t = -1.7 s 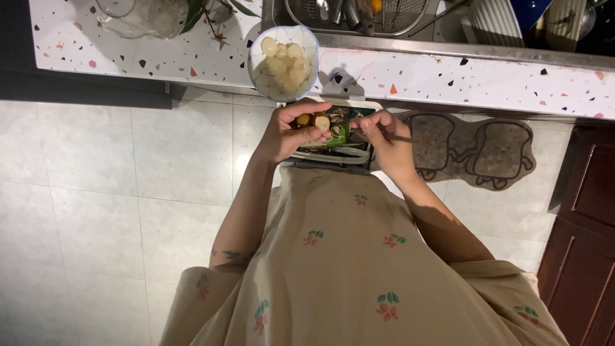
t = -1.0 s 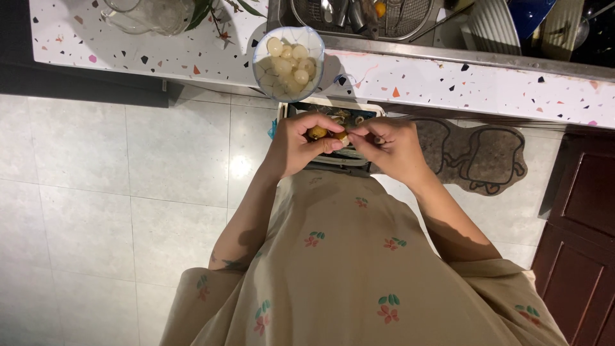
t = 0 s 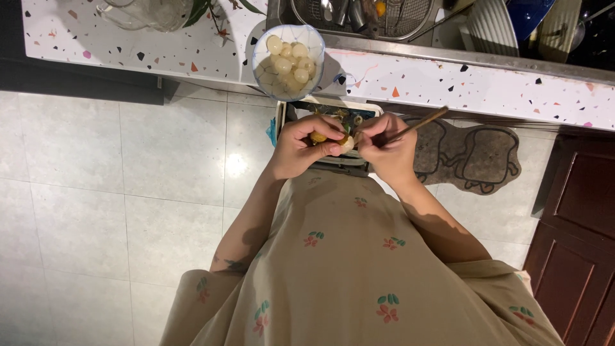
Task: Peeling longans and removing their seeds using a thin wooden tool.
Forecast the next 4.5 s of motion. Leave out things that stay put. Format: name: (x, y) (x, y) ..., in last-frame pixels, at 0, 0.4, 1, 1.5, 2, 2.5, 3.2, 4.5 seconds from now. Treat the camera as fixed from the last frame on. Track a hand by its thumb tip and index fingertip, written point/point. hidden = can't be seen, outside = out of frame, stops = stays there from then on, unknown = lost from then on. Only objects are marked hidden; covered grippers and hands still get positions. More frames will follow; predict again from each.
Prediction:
thin wooden tool with metal tip: (404, 133) (395, 130) (385, 132) (383, 134) (392, 119) (387, 121) (364, 127) (360, 126)
partly peeled longan: (345, 142) (346, 131) (344, 138) (345, 141) (346, 135) (346, 133) (342, 141) (342, 127)
left hand: (337, 149)/(337, 139) (338, 140)/(343, 122) (335, 141)/(338, 130) (337, 142)/(342, 134) (335, 139)/(339, 128) (338, 139)/(341, 122) (337, 141)/(336, 136) (333, 132)/(333, 122)
right hand: (361, 138)/(369, 136) (356, 136)/(357, 122) (353, 137)/(352, 141) (356, 143)/(357, 137) (357, 129)/(360, 131) (356, 131)/(353, 127) (352, 141)/(356, 140) (337, 140)/(347, 122)

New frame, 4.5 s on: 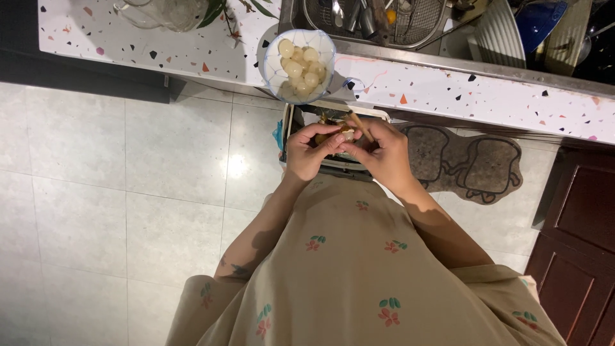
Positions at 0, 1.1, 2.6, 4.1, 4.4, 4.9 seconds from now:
thin wooden tool with metal tip: (366, 133) (347, 139) (422, 104) (422, 214) (425, 206) (426, 177)
partly peeled longan: (348, 134) (326, 141) hidden hidden hidden hidden
brown longan: (321, 138) (305, 146) (322, 130) (355, 155) (354, 154) (351, 142)
brown longan: hidden hidden hidden (324, 170) (320, 163) (324, 154)
left hand: (338, 137)/(339, 127) (322, 144)/(312, 135) (313, 139)/(317, 109) (359, 166)/(354, 147) (358, 168)/(355, 140) (359, 157)/(359, 131)
right hand: (343, 146)/(353, 129) (332, 144)/(332, 132) (420, 90)/(375, 87) (373, 180)/(390, 186) (375, 175)/(392, 179) (375, 160)/(391, 162)

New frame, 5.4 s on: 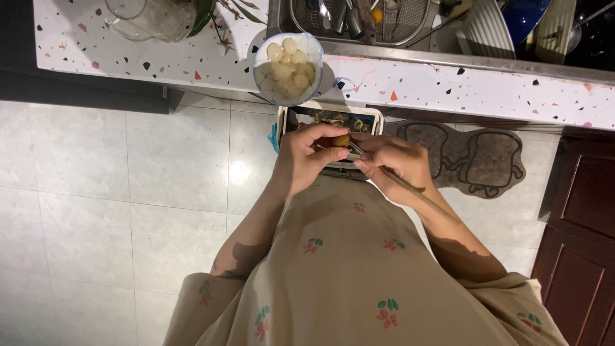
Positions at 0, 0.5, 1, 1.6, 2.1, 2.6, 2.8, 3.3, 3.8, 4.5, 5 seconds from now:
thin wooden tool with metal tip: (404, 184) (415, 154) (409, 133) (422, 149) (415, 150) (411, 155) (408, 148) (408, 164) (402, 176) (435, 191) (432, 210)
brown longan: (340, 140) (340, 144) (346, 141) (348, 130) (354, 138) (346, 132) (340, 128) (344, 134) (352, 140) (343, 142) (348, 151)
brown longan: hidden hidden hidden (321, 141) (320, 143) (319, 146) (311, 140) (311, 144) (319, 151) (311, 150) (312, 159)
left hand: (345, 150)/(345, 128) (342, 153)/(347, 134) (345, 147)/(353, 131) (351, 137)/(351, 113) (353, 141)/(356, 125) (350, 140)/(347, 123) (345, 143)/(339, 117) (342, 145)/(339, 122) (352, 154)/(348, 134) (345, 156)/(341, 121) (351, 167)/(346, 139)
right hand: (359, 159)/(377, 164) (369, 152)/(383, 153) (378, 138)/(387, 137) (384, 124)/(369, 125) (363, 140)/(366, 141) (364, 135)/(366, 138) (370, 133)/(370, 131) (363, 142)/(364, 124) (363, 146)/(369, 142) (401, 150)/(404, 143) (386, 163)/(403, 182)

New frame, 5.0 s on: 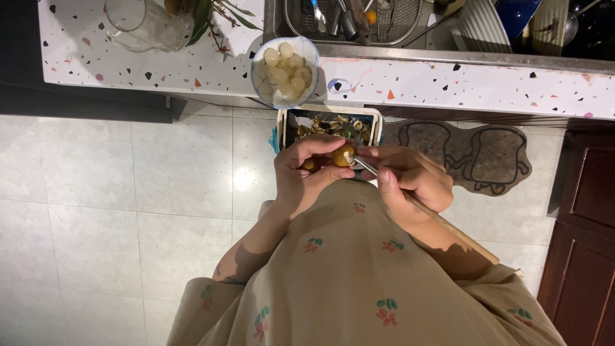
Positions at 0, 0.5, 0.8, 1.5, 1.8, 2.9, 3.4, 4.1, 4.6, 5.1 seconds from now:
thin wooden tool with metal tip: (426, 210) (424, 203) (424, 179) (428, 170) (425, 161) (403, 162) (399, 177) (383, 186) (412, 170) (393, 168)
brown longan: (343, 155) (349, 152) (345, 146) (346, 142) (343, 138) (337, 145) (341, 150) (339, 150) (340, 155) (335, 146)
brown longan: (308, 164) (315, 165) (313, 155) (315, 148) (313, 146) hidden hidden hidden hidden hidden
left hand: (347, 170)/(341, 143) (353, 165)/(344, 142) (346, 158)/(343, 135) (346, 150)/(351, 127) (344, 145)/(346, 122) (331, 136)/(340, 134) (334, 140)/(343, 139) (338, 139)/(345, 141) (336, 148)/(346, 142) (330, 145)/(337, 133)
right hand: (378, 165)/(396, 183) (386, 153)/(392, 177) (375, 144)/(388, 166) (376, 137)/(386, 157) (375, 129)/(389, 151) (351, 147)/(350, 133) (353, 142)/(356, 140) (350, 149)/(350, 141) (359, 148)/(361, 142) (349, 142)/(349, 132)

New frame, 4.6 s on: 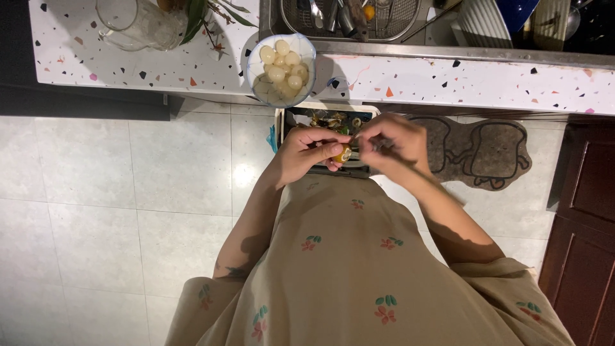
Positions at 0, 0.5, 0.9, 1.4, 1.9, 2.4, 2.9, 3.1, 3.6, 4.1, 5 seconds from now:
thin wooden tool with metal tip: (413, 168) (394, 166) (391, 171) (390, 182) (414, 156) (406, 153) (396, 166) (392, 173) (404, 151) (404, 161) (399, 154)
brown longan: (341, 153) (336, 144) (336, 150) (341, 148) (338, 136) (339, 133) (343, 134) (345, 134) (341, 134) (344, 141) (341, 132)
left hand: (337, 145)/(347, 139) (331, 143)/(337, 130) (335, 146)/(340, 138) (340, 152)/(342, 139) (333, 145)/(337, 124) (338, 142)/(339, 123) (340, 140)/(341, 129) (342, 140)/(342, 129) (339, 140)/(339, 123) (342, 145)/(344, 132) (342, 141)/(341, 120)
right hand: (360, 145)/(362, 140) (350, 140)/(350, 130) (347, 148)/(349, 137) (347, 149)/(351, 146) (359, 137)/(364, 134) (352, 136)/(350, 126) (352, 143)/(349, 133) (347, 143)/(353, 138) (355, 137)/(354, 120) (354, 148)/(353, 137) (351, 137)/(354, 120)

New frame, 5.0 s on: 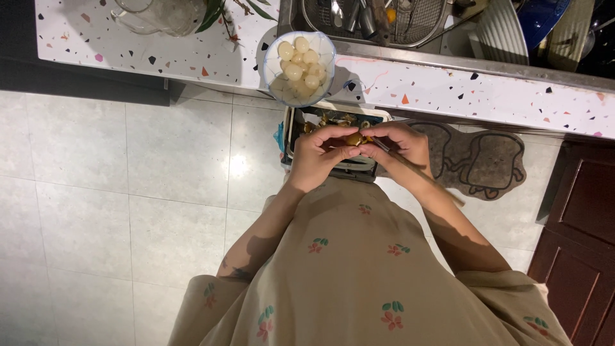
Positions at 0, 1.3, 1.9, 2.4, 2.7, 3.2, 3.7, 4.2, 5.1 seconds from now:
thin wooden tool with metal tip: (411, 167) (416, 160) (409, 178) (412, 185) (433, 157) (406, 170) (420, 175) (412, 183) (411, 172)
right hand: (363, 146)/(368, 129) (367, 141)/(367, 127) (368, 139)/(370, 129) (363, 145)/(367, 138) (378, 131)/(378, 129) (375, 135)/(372, 124) (367, 151)/(368, 138) (368, 147)/(372, 143) (373, 141)/(373, 133)

